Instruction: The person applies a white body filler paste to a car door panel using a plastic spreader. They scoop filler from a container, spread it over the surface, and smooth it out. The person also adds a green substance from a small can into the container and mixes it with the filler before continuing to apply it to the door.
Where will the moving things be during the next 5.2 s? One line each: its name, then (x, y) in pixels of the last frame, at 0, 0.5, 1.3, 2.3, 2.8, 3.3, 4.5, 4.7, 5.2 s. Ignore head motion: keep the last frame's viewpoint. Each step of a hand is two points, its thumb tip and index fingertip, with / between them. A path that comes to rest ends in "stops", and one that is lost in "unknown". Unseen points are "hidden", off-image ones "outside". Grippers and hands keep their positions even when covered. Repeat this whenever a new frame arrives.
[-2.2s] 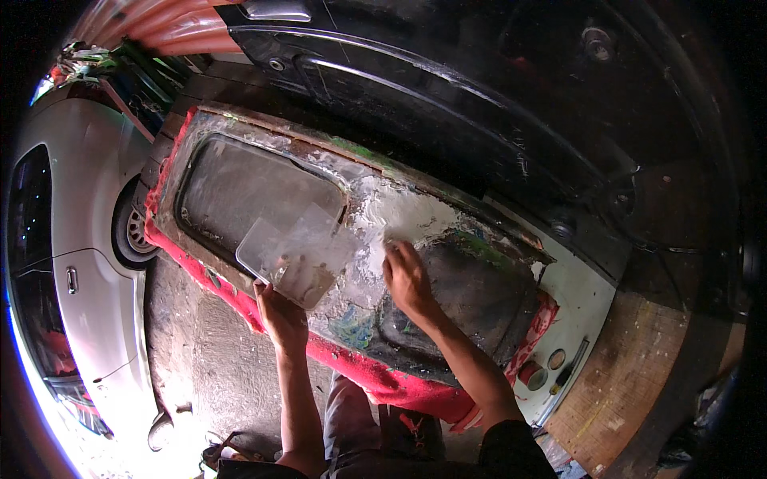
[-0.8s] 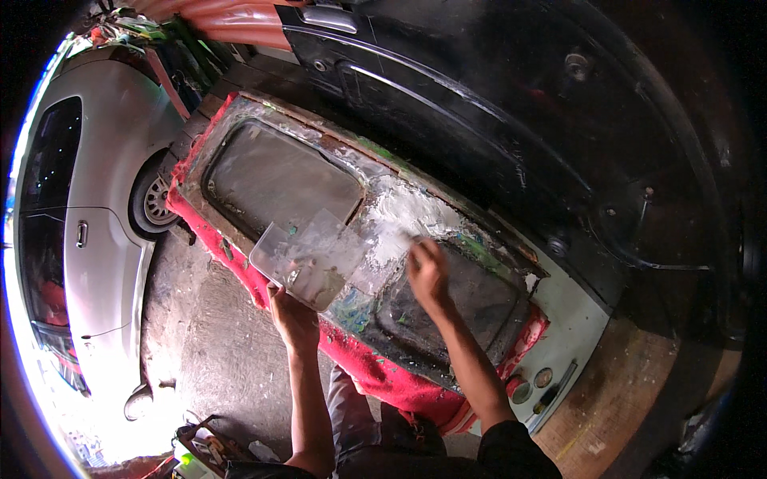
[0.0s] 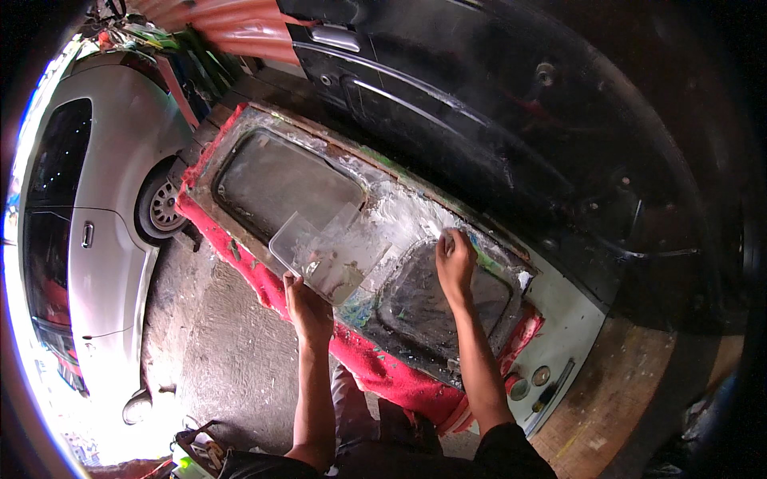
clear plastic mixing tray: (325, 254) (321, 257) (312, 253) (310, 256) (308, 256) (307, 259) (355, 244) (367, 245) (378, 250)
small plastic filler spreader: (441, 235) (386, 256) (399, 244) (388, 252) (404, 246) (407, 217) (395, 278) (402, 282) (391, 284)
left hand: (300, 278)/(303, 262) (300, 278)/(304, 263) (287, 277)/(291, 262) (284, 279)/(291, 262) (283, 281)/(287, 264) (278, 284)/(288, 265) (326, 266)/(331, 248) (337, 266)/(338, 250) (349, 265)/(346, 256)
right hand: (441, 237)/(445, 231) (399, 256)/(400, 246) (402, 252)/(402, 248) (395, 260)/(397, 256) (396, 264)/(398, 259) (405, 230)/(405, 221) (395, 292)/(402, 281) (396, 296)/(405, 285) (380, 297)/(392, 284)

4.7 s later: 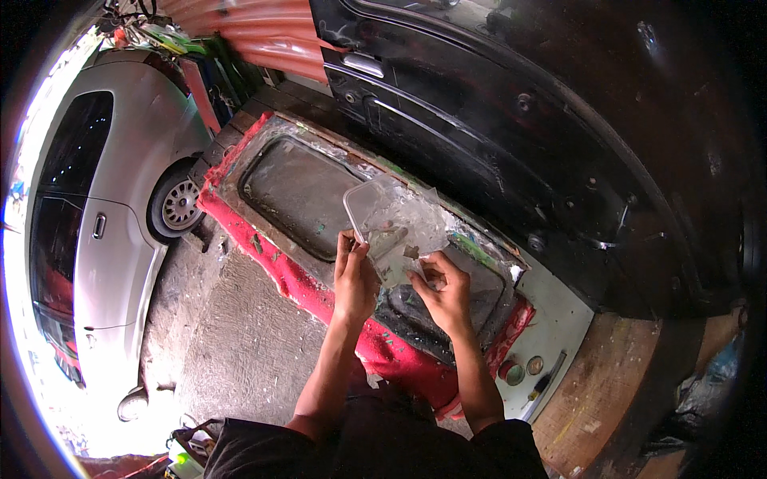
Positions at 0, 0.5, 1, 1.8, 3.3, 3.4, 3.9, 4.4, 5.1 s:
clear plastic mixing tray: (388, 230) (396, 236) (380, 232) (358, 245) (357, 240) (357, 240) (349, 238) stops
small plastic filler spreader: (415, 261) (404, 266) (403, 264) (462, 228) (463, 239) (463, 238) (437, 222) (443, 222) (454, 226)
left hand: (364, 246)/(365, 234) (372, 247)/(370, 240) (358, 241)/(355, 233) (343, 257)/(342, 252) (339, 255)/(340, 248) (339, 256)/(340, 249) (331, 255)/(331, 248) (337, 253)/(338, 247) (336, 249)/(336, 242)
right hand: (410, 273)/(417, 264) (396, 276)/(405, 266) (408, 271)/(417, 259) (460, 237)/(459, 236) (472, 247)/(463, 239) (471, 246)/(462, 237) (446, 228)/(437, 221) (451, 229)/(442, 220) (457, 235)/(449, 226)

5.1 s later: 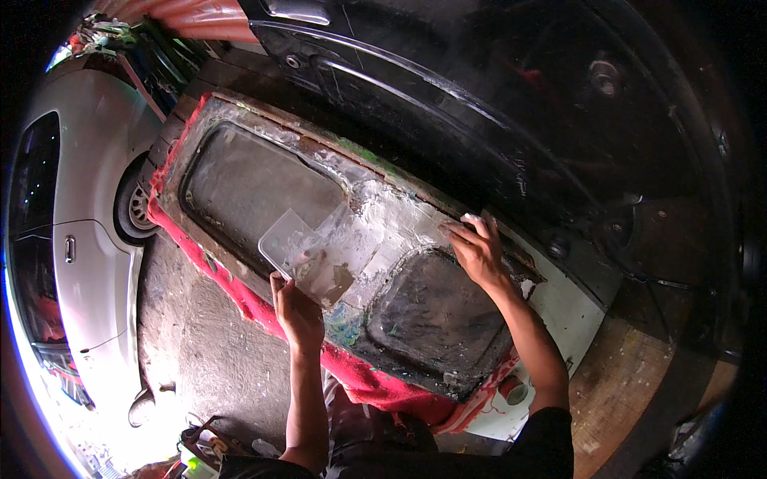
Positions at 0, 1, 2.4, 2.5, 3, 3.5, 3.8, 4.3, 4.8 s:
small plastic filler spreader: (451, 229) (438, 222) (433, 219) (426, 219) (429, 218) (434, 227) (457, 238) (400, 233) (440, 230)
left hand: (291, 281)/(291, 268) (286, 283)/(284, 263) (283, 286)/(284, 274) (283, 285)/(281, 272) (283, 288)/(281, 270) (284, 285)/(283, 277) (287, 285)/(288, 277) (278, 296)/(275, 282) (283, 287)/(283, 277)
right hand: (455, 239)/(444, 229) (446, 235)/(436, 223) (441, 229)/(432, 221) (437, 228)/(428, 221) (441, 224)/(429, 216) (447, 240)/(431, 228) (466, 249)/(457, 239) (415, 248)/(399, 237) (448, 241)/(438, 233)

